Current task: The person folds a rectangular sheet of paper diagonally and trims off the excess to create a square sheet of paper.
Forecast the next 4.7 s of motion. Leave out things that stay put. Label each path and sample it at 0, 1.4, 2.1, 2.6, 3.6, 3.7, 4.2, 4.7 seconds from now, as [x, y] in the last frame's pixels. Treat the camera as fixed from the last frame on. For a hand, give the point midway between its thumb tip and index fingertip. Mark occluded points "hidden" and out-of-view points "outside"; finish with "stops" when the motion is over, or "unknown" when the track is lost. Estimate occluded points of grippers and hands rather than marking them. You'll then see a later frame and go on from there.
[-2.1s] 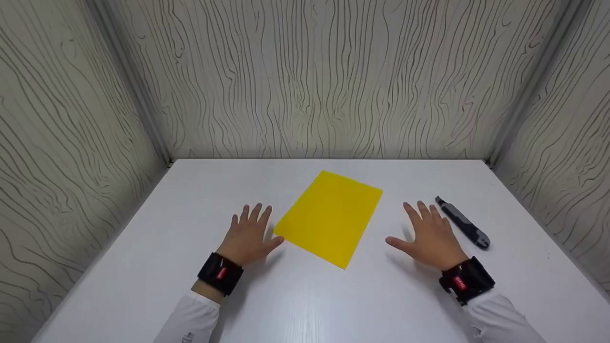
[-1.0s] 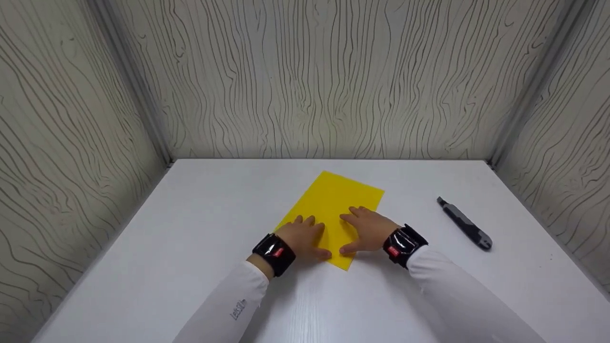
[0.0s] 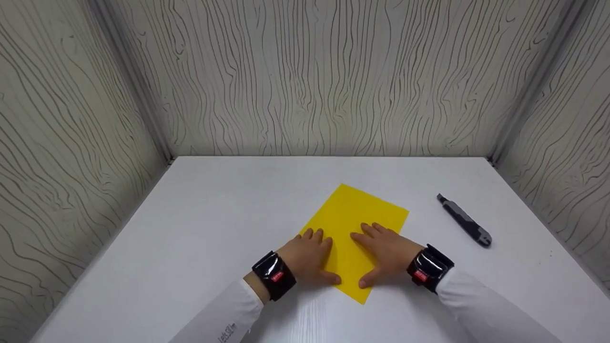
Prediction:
yellow sheet of paper: [350, 236] [350, 235] [350, 237] [350, 235] [353, 226] stops
left hand: [344, 266] [347, 267] [338, 272] [340, 273] [325, 256] stops
right hand: [361, 265] [362, 265] [363, 262] [361, 264] [364, 251] [366, 249] [377, 256] [381, 255]

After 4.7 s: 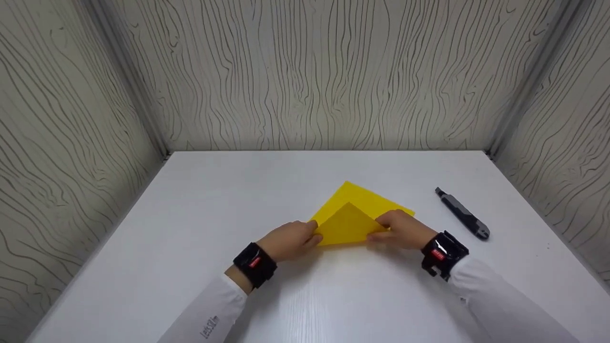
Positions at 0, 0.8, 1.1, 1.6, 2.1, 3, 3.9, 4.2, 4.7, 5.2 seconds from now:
yellow sheet of paper: [355, 218] [355, 223] [353, 223] [353, 225] [350, 227] [352, 225] [350, 226] stops
left hand: [324, 248] [332, 241] [327, 239] [325, 239] [328, 249] [358, 254] [359, 256] [357, 255] [333, 250] [331, 261]
right hand: [379, 249] [380, 238] [380, 235] [380, 230] [379, 234] [376, 229] [366, 230] [361, 235] stops

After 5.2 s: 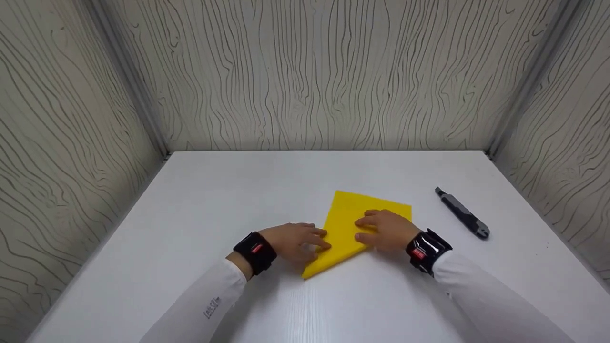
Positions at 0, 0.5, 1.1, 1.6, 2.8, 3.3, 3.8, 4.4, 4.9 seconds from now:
right hand: [362, 238] [362, 239] [363, 240] [363, 241] [363, 241] [363, 241] [349, 256] [362, 250] [378, 243]

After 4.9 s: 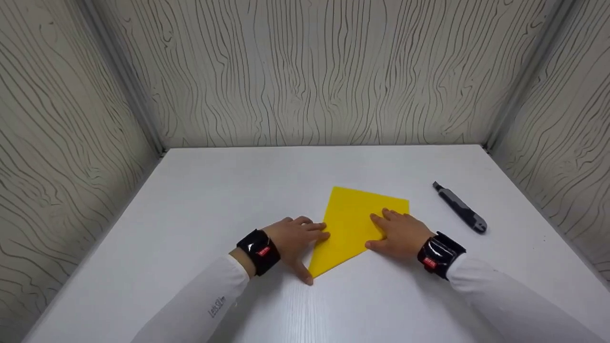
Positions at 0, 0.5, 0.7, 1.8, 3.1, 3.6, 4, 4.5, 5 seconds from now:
yellow sheet of paper: [349, 225] [350, 224] [351, 224] [352, 224] [338, 216] stops
left hand: [333, 264] [346, 250] [346, 252] [332, 260] [326, 257] [325, 258] [332, 232] [324, 211] [325, 221]
right hand: [375, 238] [374, 238] [374, 238] [394, 231] [380, 232] [383, 229] [382, 226] [381, 231] [381, 231]

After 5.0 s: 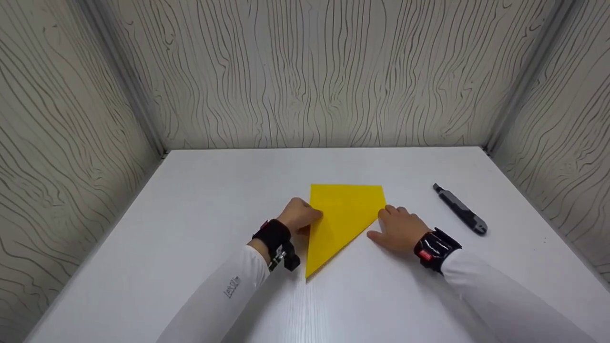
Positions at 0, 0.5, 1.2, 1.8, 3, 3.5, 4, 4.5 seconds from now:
yellow sheet of paper: [339, 218] [338, 214] [352, 210] [351, 201] [343, 210] [344, 213] [346, 210] [343, 220]
left hand: [325, 223] [321, 220] [330, 221] [343, 211] [327, 208] [326, 208] [324, 199] [322, 201]
right hand: [381, 232] [389, 214] [385, 205] [384, 199] [388, 206] [388, 206] [390, 195] [395, 198]

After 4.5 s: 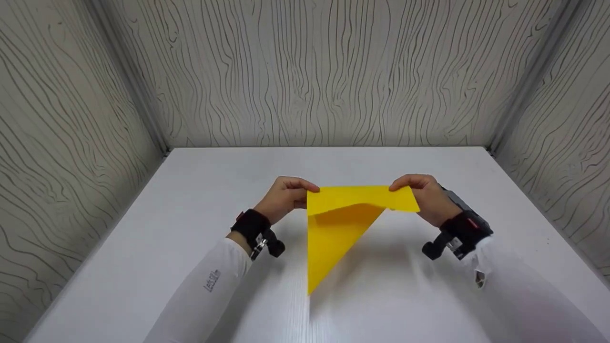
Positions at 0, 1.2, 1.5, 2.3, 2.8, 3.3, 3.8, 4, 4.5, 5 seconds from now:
yellow sheet of paper: [345, 219] [343, 226] [342, 235] [346, 241] [345, 242] [340, 246] [334, 246] [333, 245] [323, 243] [316, 239]
left hand: [324, 200] [330, 208] [334, 214] [341, 218] [338, 217] [347, 221] [350, 224] [347, 221] [342, 221] [336, 217]
right hand: [397, 198] [392, 207] [382, 225] [364, 227] [367, 229] [359, 230] [355, 230] [357, 229] [360, 229] [364, 227]

